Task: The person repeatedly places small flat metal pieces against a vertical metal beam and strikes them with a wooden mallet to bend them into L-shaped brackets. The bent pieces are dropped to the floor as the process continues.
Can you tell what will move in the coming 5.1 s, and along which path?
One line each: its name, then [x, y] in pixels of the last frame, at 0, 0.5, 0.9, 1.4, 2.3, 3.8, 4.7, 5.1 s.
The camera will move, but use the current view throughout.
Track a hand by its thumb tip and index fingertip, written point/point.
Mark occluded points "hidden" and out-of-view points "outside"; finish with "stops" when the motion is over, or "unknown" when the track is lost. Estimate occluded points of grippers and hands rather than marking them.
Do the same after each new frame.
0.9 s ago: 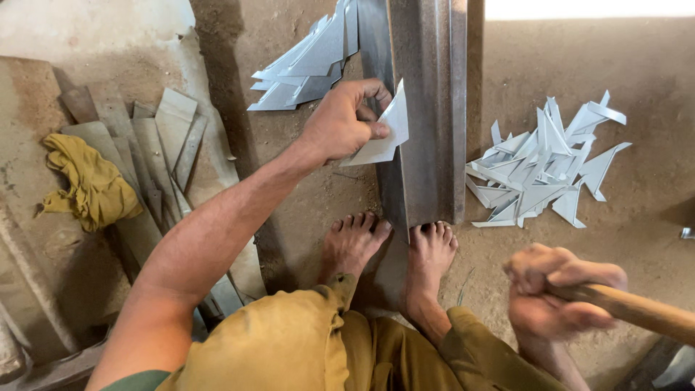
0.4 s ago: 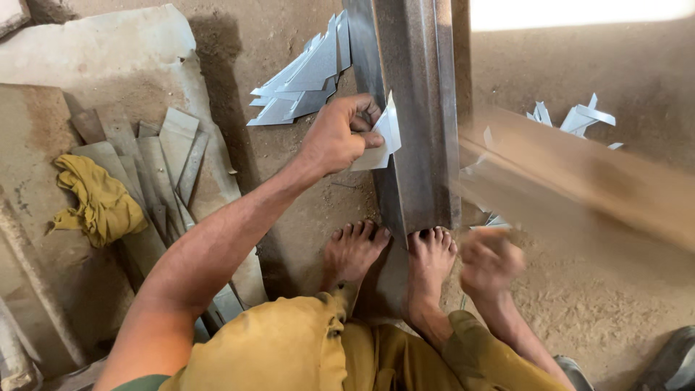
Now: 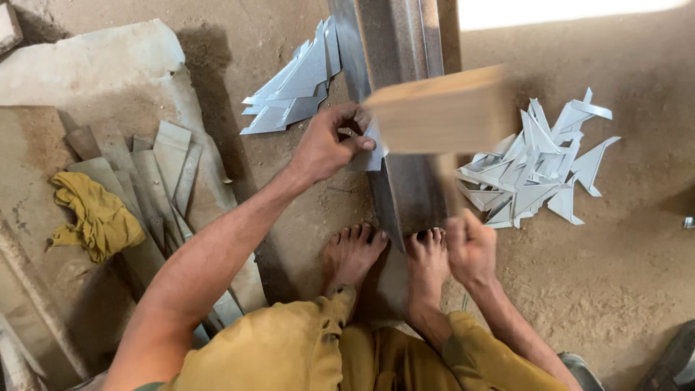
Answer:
wooden mallet: [439, 122] [651, 139] [623, 131] [504, 117] [530, 116] [478, 140] [477, 147] [626, 148]
triangular sheet metal piece: [370, 150] [375, 138] [374, 142] [376, 137] [426, 104] [365, 118] stops
left hand: [375, 141]/[363, 129] [377, 142]/[359, 125] [380, 140]/[361, 125] [380, 137]/[364, 143] [422, 91]/[411, 80] [352, 117]/[350, 111] [358, 112]/[353, 104] [359, 111]/[354, 105]
right hand: [470, 224]/[461, 237] [543, 245]/[503, 243] [505, 226]/[471, 239] [471, 226]/[455, 243] [488, 230]/[494, 209] [478, 214]/[504, 194] [479, 231]/[479, 239] [532, 263]/[512, 248]

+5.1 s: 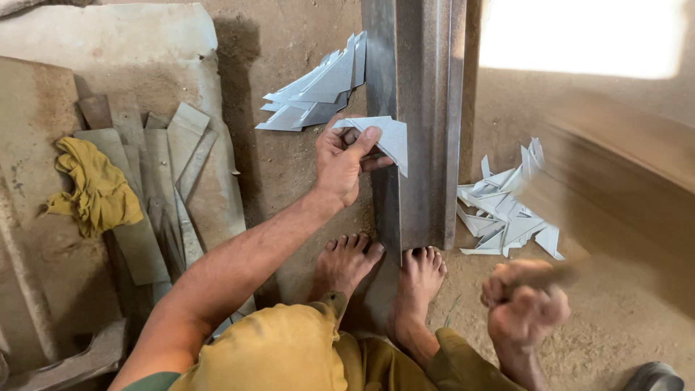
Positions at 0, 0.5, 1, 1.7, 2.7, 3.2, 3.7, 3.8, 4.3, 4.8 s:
wooden mallet: [619, 195] [606, 262] [574, 146] [465, 165] [495, 148] [508, 168] [589, 198] [577, 201] [475, 171] [489, 171]
triangular sheet metal piece: [386, 136] [387, 136] [387, 133] [387, 140] [436, 148] [440, 142] [492, 156] hidden hidden hidden
triangular sheet metal piece: hidden hidden hidden hidden hidden hidden hidden hidden [359, 90] [387, 167]
left hand: [377, 125]/[372, 119] [378, 123]/[371, 118] [383, 117]/[376, 111] [392, 149]/[371, 118] [407, 172]/[418, 156] [408, 172]/[419, 153] [452, 202]/[470, 184] [451, 175]/[464, 162] [351, 104]/[348, 91] [386, 167]/[386, 146]
right hand: [524, 291]/[504, 275] [489, 272]/[473, 269] [499, 235]/[475, 247] [450, 247]/[440, 264] [479, 243]/[477, 224] [483, 247]/[492, 231] [516, 265]/[515, 249] [514, 274]/[508, 258] [467, 263]/[470, 243] [469, 261]/[466, 252]

